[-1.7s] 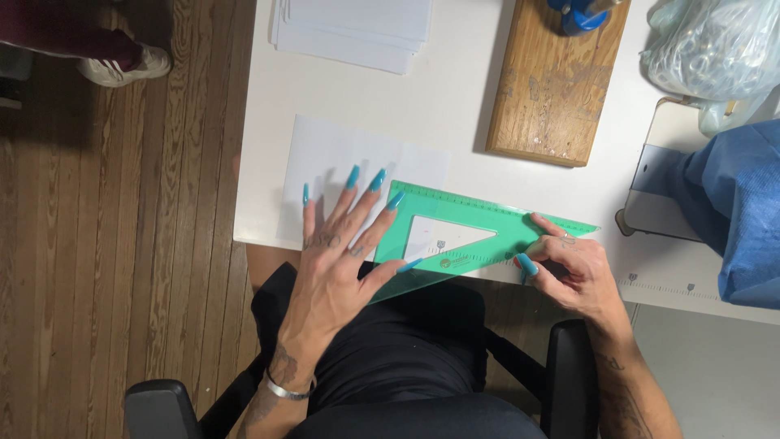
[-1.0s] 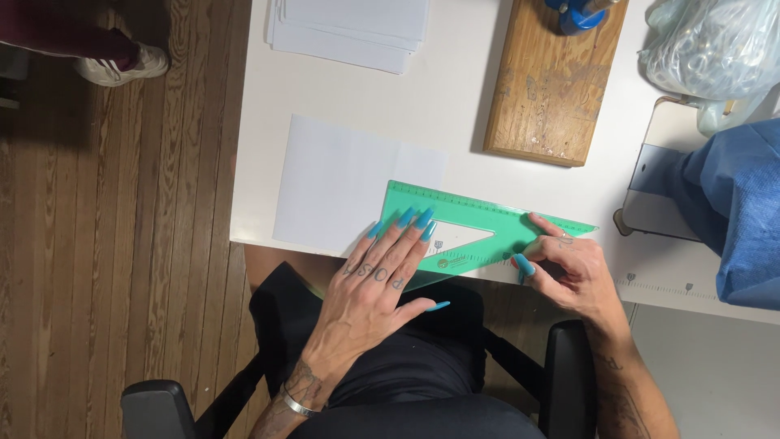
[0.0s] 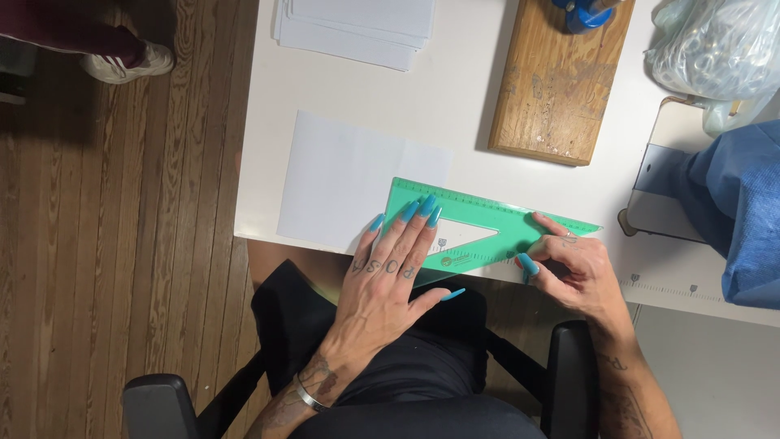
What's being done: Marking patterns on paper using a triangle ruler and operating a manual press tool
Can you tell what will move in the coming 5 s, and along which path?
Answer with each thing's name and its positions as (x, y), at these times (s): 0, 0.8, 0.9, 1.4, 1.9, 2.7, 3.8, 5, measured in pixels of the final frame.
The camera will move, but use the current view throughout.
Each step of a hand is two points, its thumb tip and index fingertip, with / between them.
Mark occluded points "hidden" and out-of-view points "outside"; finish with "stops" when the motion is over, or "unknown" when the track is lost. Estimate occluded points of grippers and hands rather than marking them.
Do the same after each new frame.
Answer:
green triangle ruler: (453, 237) (453, 238) (452, 238) (449, 239) (443, 244) (427, 248) (428, 251) (432, 252)
small red marking chalk: hidden hidden hidden hidden (450, 202) (393, 184) stops
left hand: (453, 289)/(434, 227) (455, 282)/(432, 226) (455, 282)/(431, 226) (452, 285)/(430, 226) (447, 285)/(424, 230) (433, 285)/(410, 236) (432, 288)/(409, 239) (437, 290)/(415, 241)
right hand: (525, 258)/(537, 271) (529, 259)/(537, 272) (530, 258)/(539, 272) (532, 256)/(538, 270) (457, 200)/(464, 217) (404, 182)/(415, 198) (414, 181)/(420, 193) (410, 183)/(418, 192)

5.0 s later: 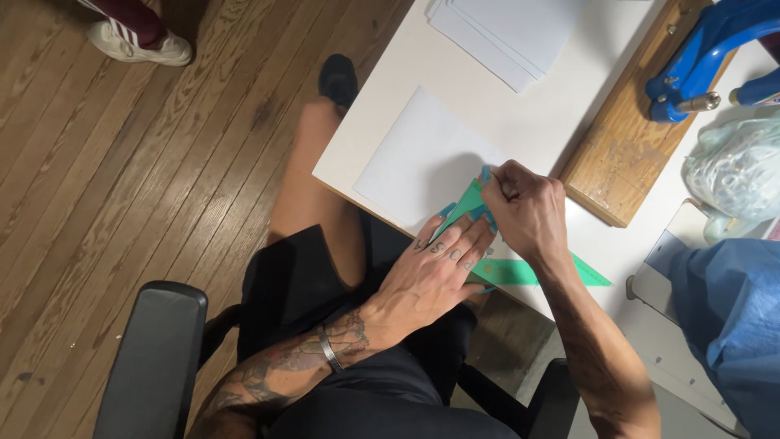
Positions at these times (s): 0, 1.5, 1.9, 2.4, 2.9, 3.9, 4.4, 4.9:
green triangle ruler: (496, 249) (487, 262) (496, 257) (505, 258) stops
small red marking chalk: (481, 179) (570, 223) (593, 243) (605, 260) stops
left hand: (481, 287)/(492, 233) (470, 302)/(488, 256) (485, 297)/(501, 257) (495, 297)/(514, 259) (495, 297)/(513, 258) (505, 294)/(518, 255) stops
right hand: (494, 183)/(495, 193) (588, 224)/(568, 221) (611, 245)/(590, 245) (621, 261)/(604, 261) (616, 257)/(601, 259) stops

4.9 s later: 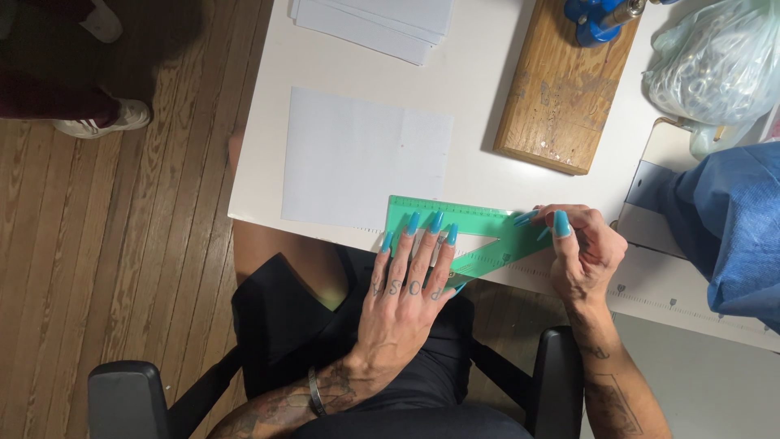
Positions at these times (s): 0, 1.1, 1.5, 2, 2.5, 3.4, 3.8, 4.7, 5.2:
green triangle ruler: (451, 246) (451, 246) (450, 245) (451, 245) (451, 247) (444, 252) (439, 254) (430, 256) (427, 256)
small red marking chalk: (550, 219) (548, 221) (547, 220) (548, 220) (547, 220) (554, 208) (414, 207) (387, 202) (385, 201)
left hand: (460, 286)/(450, 243) (461, 285)/(454, 245) (458, 287)/(453, 243) (460, 285)/(453, 244) (460, 284)/(452, 244) (456, 286)/(447, 249) (431, 285)/(440, 253) (428, 282)/(431, 252) (429, 285)/(429, 255)
right hand: (562, 218)/(551, 225) (560, 217)/(552, 228) (559, 217)/(550, 226) (559, 216)/(549, 226) (559, 216)/(549, 226) (566, 208)/(555, 217) (423, 205)/(431, 218) (395, 198)/(412, 218) (393, 197)/(409, 215)

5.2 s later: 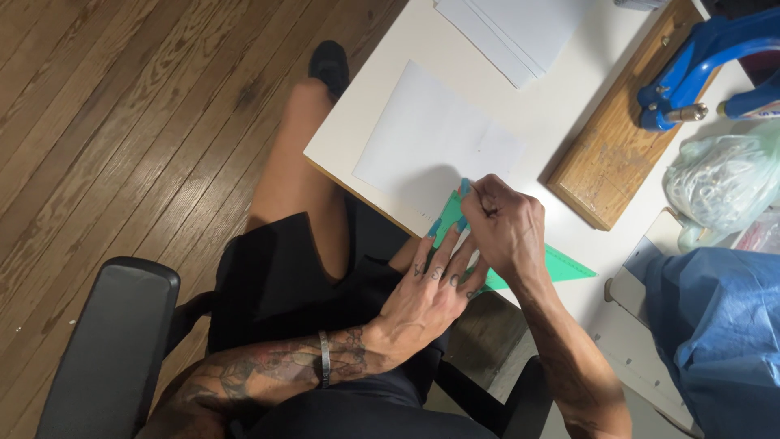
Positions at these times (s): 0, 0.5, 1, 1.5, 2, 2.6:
green triangle ruler: (483, 252) (481, 254) (481, 256) (484, 258) (540, 295) (618, 371)
white paper sheet: (436, 154) (436, 154) (436, 154) (436, 154) (451, 180) (496, 275)
small red marking chalk: (461, 191) (461, 192) (464, 193) (502, 186) (654, 321) (747, 434)
left hand: (472, 279)/(489, 251) (473, 275)/(486, 253) (471, 275)/(486, 255) (482, 276)/(489, 255) (523, 329)/(533, 305) (536, 323)/(578, 288)
right hand: (471, 190)/(478, 211) (471, 194)/(469, 206) (472, 195)/(470, 207) (513, 189)/(500, 195) (667, 328)/(649, 320) outside

